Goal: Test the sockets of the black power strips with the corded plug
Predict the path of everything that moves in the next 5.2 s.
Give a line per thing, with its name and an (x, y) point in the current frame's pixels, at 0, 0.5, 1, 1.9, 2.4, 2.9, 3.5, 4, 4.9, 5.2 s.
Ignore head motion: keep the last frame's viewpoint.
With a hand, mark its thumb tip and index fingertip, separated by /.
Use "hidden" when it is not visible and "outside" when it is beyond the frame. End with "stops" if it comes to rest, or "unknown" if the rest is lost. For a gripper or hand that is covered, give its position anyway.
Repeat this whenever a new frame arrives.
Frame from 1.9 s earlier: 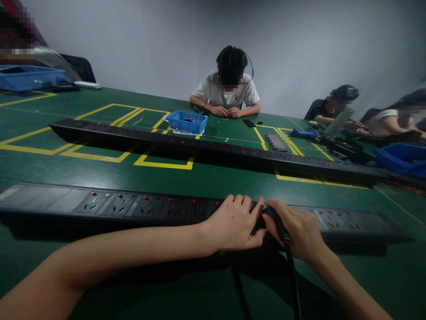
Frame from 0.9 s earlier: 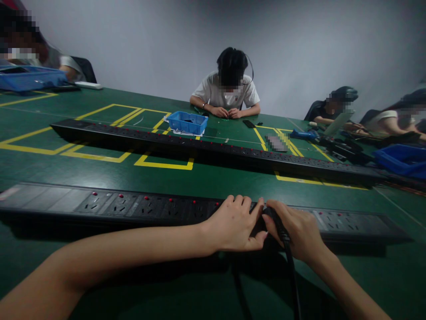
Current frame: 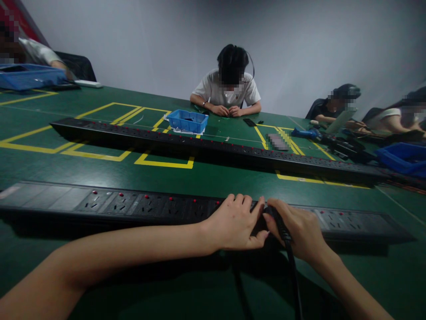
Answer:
black corded plug: (272, 215) (273, 215) (272, 215) (272, 215) (272, 216) (273, 215) (274, 215) (267, 212) (252, 206) (247, 209)
left hand: (268, 233)/(263, 197) (268, 233)/(263, 198) (268, 232)/(263, 198) (268, 233)/(264, 198) (269, 233)/(264, 198) (268, 233)/(264, 198) (268, 233)/(265, 199) (267, 234)/(264, 199) (247, 235)/(240, 197) (247, 236)/(239, 198)

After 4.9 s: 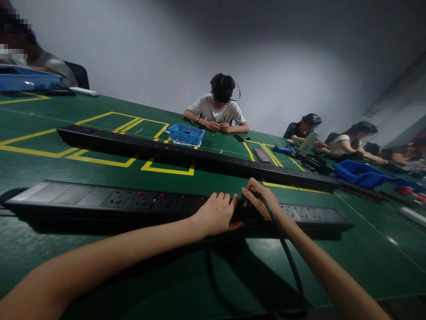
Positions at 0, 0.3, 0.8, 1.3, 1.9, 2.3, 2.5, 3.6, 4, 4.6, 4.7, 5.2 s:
black corded plug: (248, 201) (244, 204) (241, 208) (246, 210) stops
right hand: (244, 190)/(249, 195) (241, 192)/(244, 195) (240, 206)/(243, 208) (241, 205)/(245, 206) (241, 209)/(240, 201) (242, 208)/(242, 202) (242, 209)/(243, 201) stops

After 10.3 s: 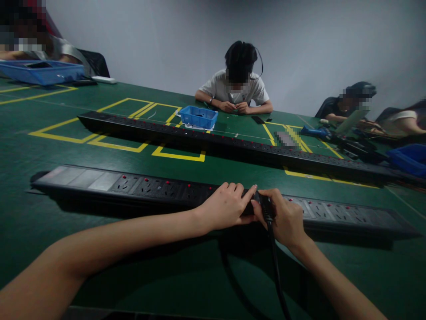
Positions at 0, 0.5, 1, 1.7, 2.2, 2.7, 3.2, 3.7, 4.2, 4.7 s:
black corded plug: (265, 205) (265, 205) (265, 205) (264, 205) (265, 205) (264, 205) (261, 202) (259, 199) (261, 200) (350, 183)
left hand: (257, 216)/(256, 186) (258, 217)/(256, 186) (257, 217)/(256, 186) (258, 218)/(256, 187) (256, 217)/(256, 186) (255, 217)/(256, 186) (258, 220)/(256, 186) (258, 221)/(255, 185) (258, 220)/(255, 186) (244, 220)/(248, 183)
right hand: (258, 203)/(261, 194) (259, 203)/(261, 195) (258, 203)/(261, 194) (259, 203)/(261, 194) (258, 203)/(260, 194) (258, 204)/(260, 193) (261, 196)/(261, 192) (268, 191)/(265, 189) (276, 203)/(270, 198) (367, 169)/(348, 165)

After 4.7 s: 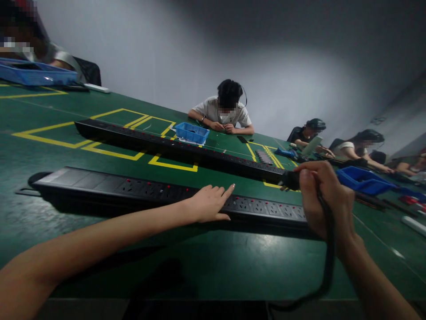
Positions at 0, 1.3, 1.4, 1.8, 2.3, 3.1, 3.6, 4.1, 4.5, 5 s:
black corded plug: (293, 180) (223, 200) (224, 199) (226, 201) (228, 202) stops
left hand: (232, 218)/(236, 188) (226, 214)/(223, 192) stops
right hand: (298, 172)/(292, 171) (225, 197)/(226, 198) (226, 195)/(228, 195) (226, 199)/(228, 197) (226, 201)/(227, 194) (229, 205)/(229, 197) stops

